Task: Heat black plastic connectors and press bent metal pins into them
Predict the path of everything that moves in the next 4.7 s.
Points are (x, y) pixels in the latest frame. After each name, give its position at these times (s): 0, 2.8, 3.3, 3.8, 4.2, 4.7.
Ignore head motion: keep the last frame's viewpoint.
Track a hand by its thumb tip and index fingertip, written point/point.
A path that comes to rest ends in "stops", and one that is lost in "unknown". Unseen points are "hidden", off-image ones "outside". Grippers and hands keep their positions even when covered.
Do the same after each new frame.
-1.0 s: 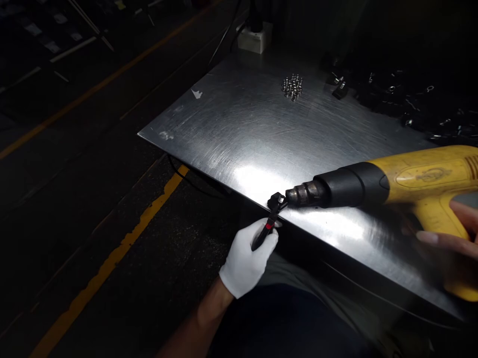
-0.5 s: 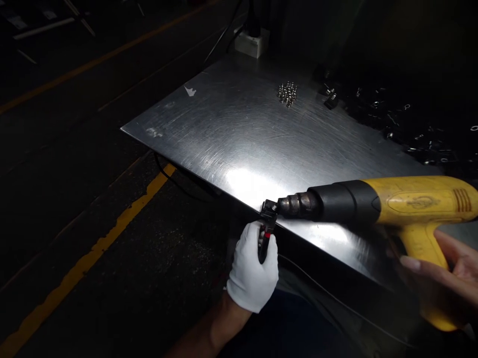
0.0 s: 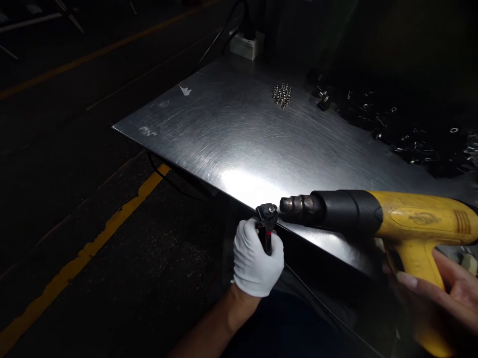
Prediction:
yellow heat gun: hidden (229, 94) (215, 87) stops
black and red pliers: (267, 236) (191, 258) (226, 248) (275, 249) (308, 250) (304, 252)
black plastic connector: (267, 212) (185, 219) (229, 214) (283, 221) (319, 226) (315, 228)
L-shaped metal hex key: hidden (414, 228) (414, 228) (410, 219) (390, 226) (359, 231)
left hand: (269, 234)/(261, 225) (203, 260)/(207, 233) (245, 249)/(241, 232) unknown

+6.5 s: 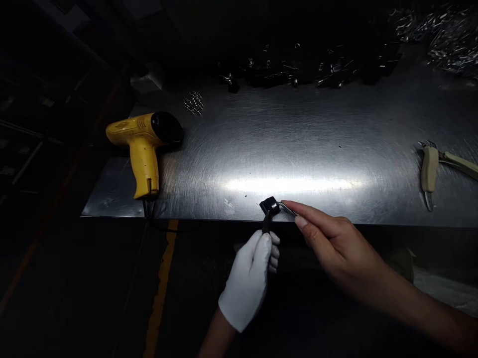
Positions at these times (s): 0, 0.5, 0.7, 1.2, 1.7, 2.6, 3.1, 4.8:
L-shaped metal hex key: (289, 210) (298, 208) (304, 204) (301, 210) (309, 204) (299, 213) (297, 214) hidden
left hand: (267, 233)/(280, 245) (272, 232)/(282, 248) (273, 234)/(282, 248) (273, 230)/(283, 250) (274, 232)/(284, 250) (276, 231)/(287, 253) (277, 231)/(288, 252) (271, 230)/(273, 250)
right hand: (298, 223)/(281, 204) (308, 223)/(291, 202) (315, 221)/(299, 199) (313, 226)/(298, 204) (318, 222)/(304, 197) (303, 238)/(301, 209) (301, 238)/(300, 212) unknown

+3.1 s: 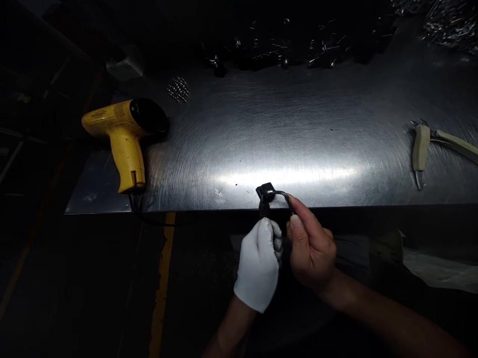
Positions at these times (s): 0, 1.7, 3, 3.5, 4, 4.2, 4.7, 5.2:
black and red pliers: (264, 213) (257, 210) (229, 211) (183, 189) (452, 258) (459, 246) (362, 257) (313, 265)
black plastic connector: (265, 192) (265, 190) (231, 195) (188, 158) hidden hidden hidden hidden
L-shaped metal hex key: (288, 201) hidden (386, 149) (366, 151) hidden hidden outside (402, 295)
left hand: (268, 219)/(280, 239) (262, 219)/(265, 238) (233, 221)/(247, 235) (198, 204)/(215, 221) outside/(457, 285) (477, 240)/(475, 259) (374, 262)/(380, 257) (316, 266)/(322, 261)

